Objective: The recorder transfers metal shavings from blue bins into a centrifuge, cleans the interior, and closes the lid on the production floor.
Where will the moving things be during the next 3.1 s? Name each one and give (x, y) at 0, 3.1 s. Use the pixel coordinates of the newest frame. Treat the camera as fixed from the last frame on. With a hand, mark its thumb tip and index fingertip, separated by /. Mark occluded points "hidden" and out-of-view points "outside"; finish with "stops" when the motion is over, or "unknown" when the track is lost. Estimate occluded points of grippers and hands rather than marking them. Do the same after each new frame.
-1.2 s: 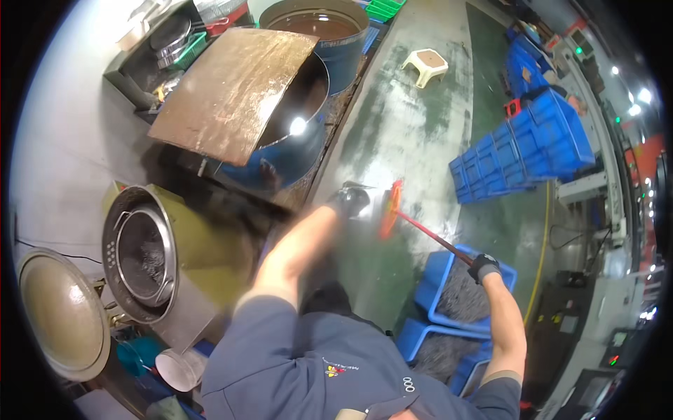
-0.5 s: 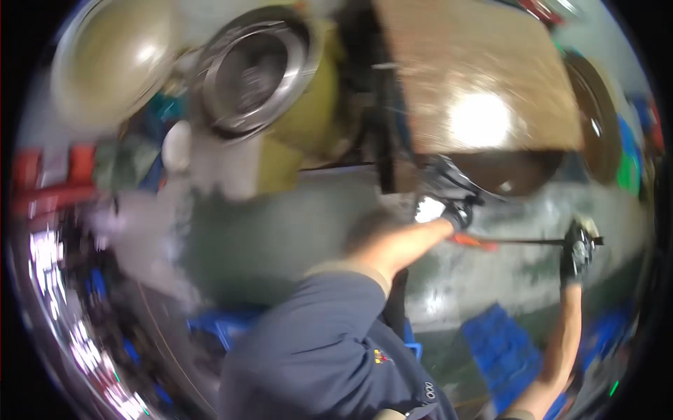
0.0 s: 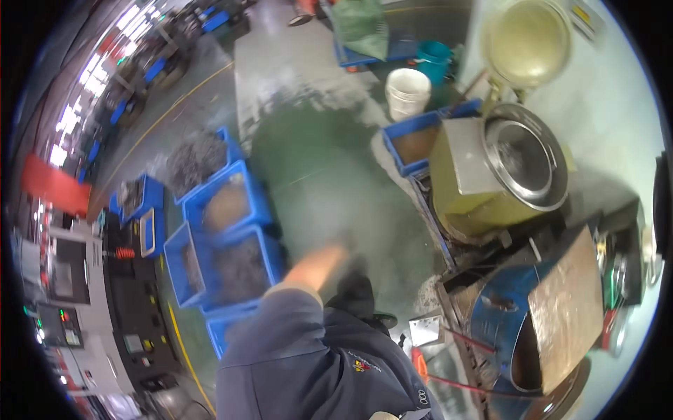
left hand: (365, 252)/(361, 243) (202, 120)/(205, 123)
right hand: (408, 385)/(410, 391) (293, 80)/(293, 83)

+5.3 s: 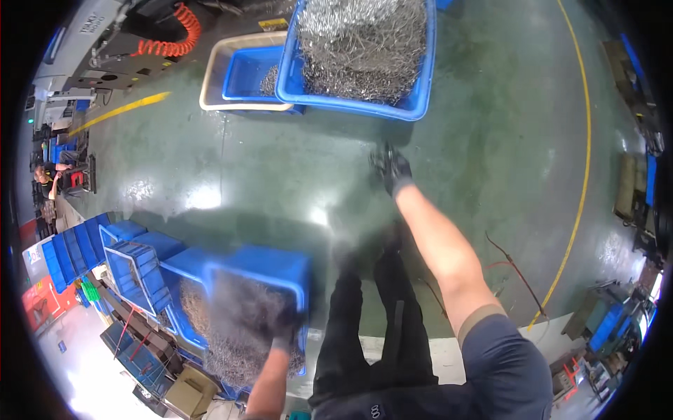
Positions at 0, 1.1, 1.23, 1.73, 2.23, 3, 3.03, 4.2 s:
large blue bin of silver shavings: (360, 50) (379, 125) (393, 150) (389, 243) (383, 293) (364, 344) (366, 343) (349, 371)
left hand: (310, 303)/(312, 301) (307, 383)/(311, 381) (300, 382)/(303, 379) (307, 405)/(310, 402) (297, 408)/(299, 405) outside/(298, 418) (295, 419)/(296, 417) (327, 369)/(325, 366)
right hand: (415, 150)/(405, 146) (405, 203)/(405, 199) (406, 232)/(405, 227) (406, 301)/(407, 296) (391, 330)/(393, 323) (374, 362)/(371, 358) (374, 362)/(371, 358) (376, 379)/(377, 373)

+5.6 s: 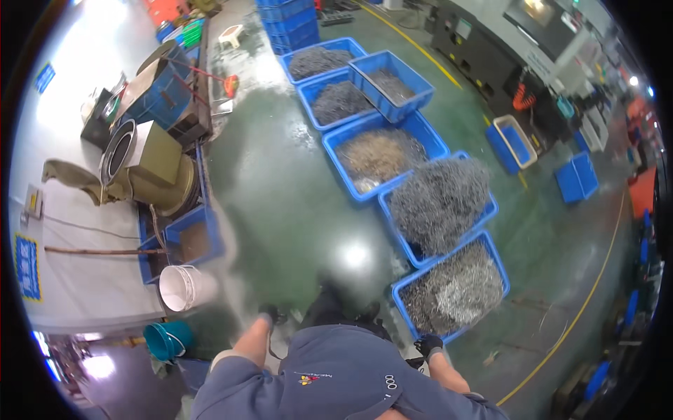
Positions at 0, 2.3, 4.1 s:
small blue crate of fine chips: (390, 85) (389, 84) (139, 94)
left hand: (272, 304)/(280, 306) (239, 131)/(242, 135) (108, 64)/(106, 60)
right hand: (419, 338)/(418, 338) (418, 101)/(421, 106) (143, 22)/(136, 21)

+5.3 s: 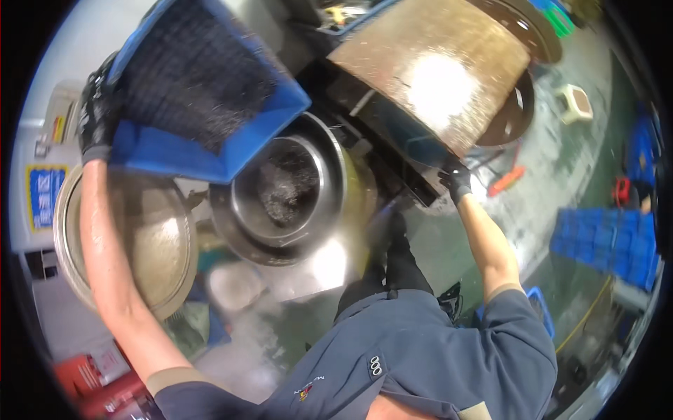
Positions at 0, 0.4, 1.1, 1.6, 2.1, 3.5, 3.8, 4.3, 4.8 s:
small blue crate of fine chips: (200, 89) (186, 105) (173, 104) (171, 97) (166, 96) (157, 128) (157, 112) (159, 114) (164, 123)
wooden-handled scraper: hidden hidden (353, 179) (197, 40) (248, 73) hidden hidden hidden hidden
left hand: (118, 80)/(119, 52) (127, 70)/(124, 56) (131, 61)/(128, 49) (134, 74)/(125, 59) (131, 84)/(121, 70) (112, 107)/(117, 100) (116, 90)/(121, 83) (120, 102)/(123, 94) (126, 113)/(128, 106)
right hand: (450, 162)/(448, 158) (453, 172)/(457, 169) (405, 219)/(400, 214) (197, 38)/(195, 51) (253, 88)/(252, 71) (205, 53)/(204, 51) (238, 72)/(239, 68) (266, 63)/(262, 50) (264, 77)/(264, 75)

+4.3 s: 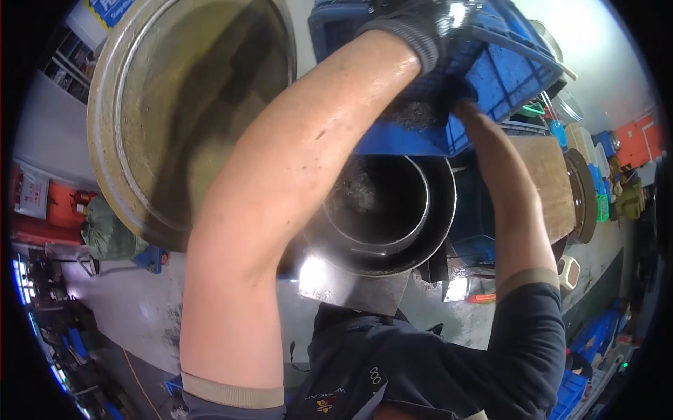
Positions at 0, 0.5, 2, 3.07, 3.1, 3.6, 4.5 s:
small blue crate of fine chips: (442, 73) (427, 80) (440, 86) (431, 97) stops
left hand: (430, 13)/(423, 8) (409, 23)/(403, 16) (430, 33)/(420, 19) (405, 54)/(394, 37) (403, 54)/(392, 37) (425, 54)/(415, 34) (400, 63)/(387, 41)
right hand: (437, 94)/(440, 82) (406, 94)/(405, 92) (383, 101)/(379, 94) (345, 118)/(343, 117) (339, 112)/(336, 111) (363, 120)/(362, 120) (403, 122)/(404, 113)

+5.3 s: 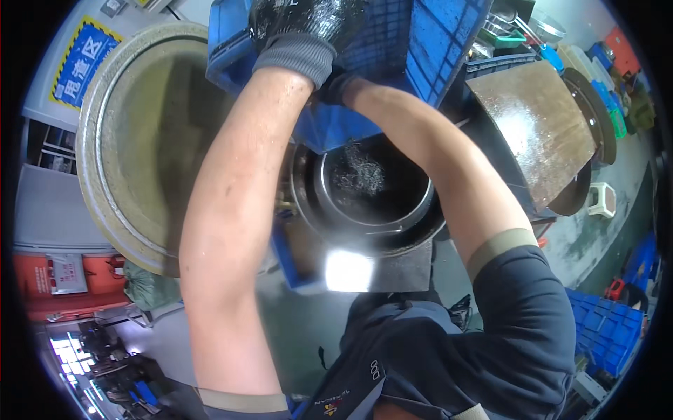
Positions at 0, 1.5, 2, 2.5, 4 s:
small blue crate of fine chips: (357, 58) (365, 62) (385, 62) (325, 86) (365, 59)
wooden-handled scraper: hidden (470, 107) (467, 97) (371, 106) (328, 54)
left hand: outside (317, 36)/outside (338, 40)/(337, 2) (296, 57)/(287, 17) (337, 19)/outside
right hand: (301, 88)/(297, 83) (471, 92)/(457, 102) (473, 137)/(462, 134) (378, 146)/(374, 132) (338, 98)/(331, 83)

